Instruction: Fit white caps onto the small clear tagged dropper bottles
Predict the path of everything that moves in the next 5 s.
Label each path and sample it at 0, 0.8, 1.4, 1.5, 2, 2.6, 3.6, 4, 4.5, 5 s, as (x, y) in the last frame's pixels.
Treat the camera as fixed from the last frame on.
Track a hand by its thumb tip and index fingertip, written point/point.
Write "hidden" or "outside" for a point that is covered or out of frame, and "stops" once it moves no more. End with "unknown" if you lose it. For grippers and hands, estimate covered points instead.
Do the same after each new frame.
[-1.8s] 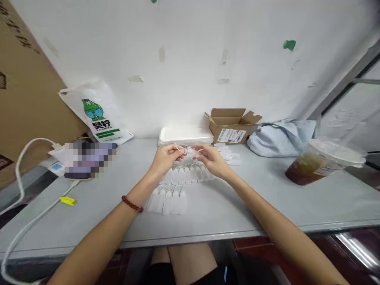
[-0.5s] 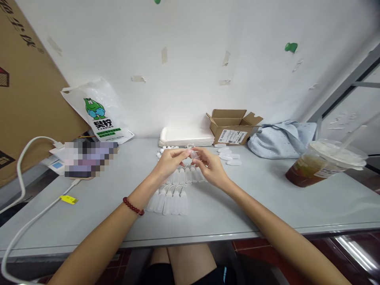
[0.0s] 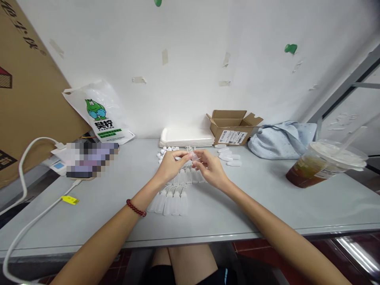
small clear dropper bottle: (195, 158) (196, 158) (193, 184) (193, 191) (192, 204) stops
small clear dropper bottle: hidden hidden hidden hidden hidden hidden (222, 154) (221, 157) (197, 157) (196, 157)
white needle-tip cap: (191, 154) (194, 152) (190, 176) (192, 182) hidden hidden (190, 194) stops
white needle-tip cap: hidden hidden hidden hidden hidden hidden hidden (178, 152) (188, 154) (192, 156)
left hand: (194, 153)/(195, 160) (191, 159)/(193, 152) (192, 188)/(198, 174) (192, 196)/(198, 181) (190, 213)/(195, 196) (188, 213)/(195, 198) unknown
right hand: (194, 161)/(192, 154) (192, 160)/(199, 155) (187, 177)/(195, 176) (190, 184)/(196, 183) (202, 200)/(205, 206) (199, 195)/(193, 197) (227, 157)/(223, 155) (225, 159)/(220, 156) (197, 160)/(195, 157) (196, 161)/(193, 156)

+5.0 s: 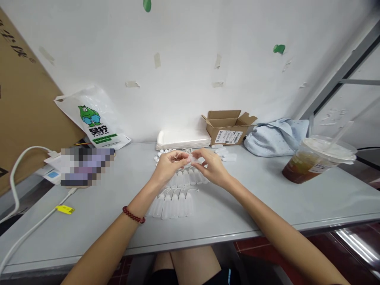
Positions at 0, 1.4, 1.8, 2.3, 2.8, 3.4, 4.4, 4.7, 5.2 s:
small clear dropper bottle: (193, 159) (196, 168) (199, 207) (198, 209) (197, 207) stops
white needle-tip cap: (189, 158) (194, 159) hidden hidden hidden (195, 195) stops
left hand: (193, 159)/(190, 158) (198, 174)/(199, 163) (202, 218)/(206, 202) (200, 223)/(201, 201) (199, 224)/(197, 197) (193, 189)/(190, 182) (182, 147)/(181, 150) (182, 147)/(183, 150) (184, 143)/(185, 145)
right hand: (193, 163)/(190, 158) (197, 163)/(193, 165) (205, 194)/(208, 200) (202, 201)/(206, 203) (201, 208)/(206, 206) (205, 188)/(209, 190) (226, 151)/(221, 146) (224, 153)/(220, 148) (223, 155)/(219, 152)

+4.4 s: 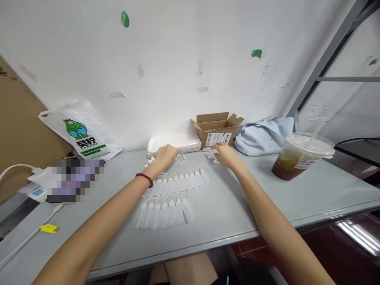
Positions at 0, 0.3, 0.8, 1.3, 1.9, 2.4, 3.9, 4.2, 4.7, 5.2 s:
small clear dropper bottle: (213, 156) (211, 154) (210, 155) (191, 158) (178, 166) (178, 168) (181, 168) (182, 168) (183, 170) (190, 181)
white needle-tip cap: hidden hidden (175, 149) (170, 162) (172, 164) (173, 166) (178, 164) (179, 164) (182, 161) (189, 172)
left hand: (172, 153)/(172, 155) (172, 153)/(174, 156) (174, 149)/(175, 151) (171, 161)/(170, 161) (172, 162)/(172, 162) (172, 162)/(173, 163) (178, 166)/(181, 170) (177, 166)/(179, 170) (185, 176)/(184, 163) (194, 189)/(191, 175)
right hand: (217, 154)/(212, 149) (214, 156)/(211, 151) (214, 158)/(210, 155) (193, 159)/(189, 155) (182, 169)/(177, 165) (179, 170)/(175, 167) (177, 167)/(177, 167) (177, 170)/(175, 169) (180, 164)/(176, 168) (189, 178)/(189, 185)

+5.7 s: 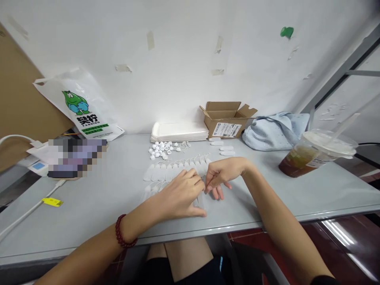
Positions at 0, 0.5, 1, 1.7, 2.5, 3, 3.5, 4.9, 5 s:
small clear dropper bottle: (228, 153) (228, 153) (228, 153) (228, 153) (228, 153) (228, 153) (223, 146) (190, 151) (190, 151)
white needle-tip cap: hidden hidden hidden hidden hidden (174, 144) (177, 147) (185, 150) (185, 150)
left hand: (206, 216)/(199, 197) (199, 213)/(196, 189) (202, 217)/(198, 196) (188, 158)/(187, 162) (185, 137)/(187, 139) (177, 141)/(175, 142) (181, 145)/(178, 145) (188, 147)/(187, 148) (189, 148)/(188, 150)
right hand: (205, 194)/(209, 197) (202, 198)/(211, 199) (202, 196)/(209, 198) (217, 143)/(214, 146) (229, 146)/(224, 144) (228, 148)/(224, 145) (227, 148)/(222, 144) (190, 154)/(187, 145) (190, 154)/(186, 146)

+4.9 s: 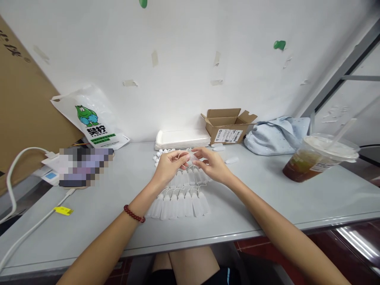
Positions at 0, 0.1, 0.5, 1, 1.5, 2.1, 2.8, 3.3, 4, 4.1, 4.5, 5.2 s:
small clear dropper bottle: (194, 158) (194, 158) (196, 157) (197, 160) (213, 184) (211, 205) (211, 204) (211, 203) (206, 204) stops
small clear dropper bottle: (232, 160) (232, 160) (232, 160) (232, 160) (232, 160) (232, 160) (232, 160) (232, 160) (228, 160) (228, 160) (225, 155) (194, 159)
white needle-tip cap: (188, 157) (188, 157) (191, 154) (195, 151) (210, 174) hidden hidden hidden (203, 194) stops
white needle-tip cap: hidden hidden hidden hidden hidden hidden hidden hidden hidden hidden (186, 145) (180, 154)
left hand: (192, 155)/(191, 155) (193, 156)/(192, 157) (194, 157)/(192, 158) (199, 167)/(199, 152) (214, 190)/(216, 178) (215, 212)/(208, 201) (214, 213)/(207, 200) (222, 213)/(209, 196) (185, 152)/(188, 156) (185, 152)/(187, 157) (184, 145)/(187, 148) (179, 152)/(179, 150)
right hand: (194, 161)/(190, 153) (194, 161)/(190, 154) (194, 158)/(189, 155) (195, 154)/(192, 155) (214, 175)/(212, 181) (212, 194)/(216, 200) (211, 194)/(217, 198) (212, 192)/(215, 198) (230, 163)/(227, 157) (230, 164)/(226, 159) (226, 160)/(223, 156) (197, 161)/(192, 158)

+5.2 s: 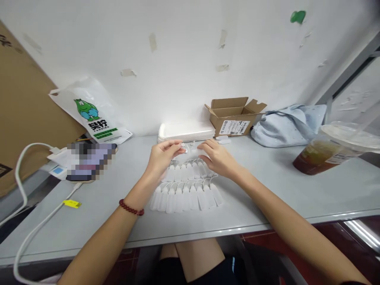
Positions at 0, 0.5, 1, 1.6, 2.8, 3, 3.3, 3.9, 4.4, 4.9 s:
small clear dropper bottle: (198, 152) (195, 153) (192, 153) (194, 152) (200, 154) (200, 157) (202, 158) (228, 196) (223, 198) (223, 198)
white needle-tip cap: (183, 147) (189, 152) (187, 151) (190, 151) (197, 145) (198, 148) (198, 149) hidden hidden hidden
left hand: (181, 145)/(182, 143) (190, 150)/(191, 148) (189, 147)/(190, 150) (195, 151)/(197, 158) (200, 158)/(199, 150) (203, 161)/(205, 150) (204, 163)/(204, 150) (233, 208)/(227, 192) (229, 207)/(222, 194) (230, 208)/(223, 193)
right hand: (201, 155)/(196, 151) (199, 157)/(194, 153) (197, 155)/(194, 153) (196, 155)/(191, 147) (199, 145)/(194, 150) (200, 146)/(193, 151) (201, 148)/(193, 152) (228, 185)/(227, 190) (228, 189)/(228, 192) (224, 182)/(229, 186)

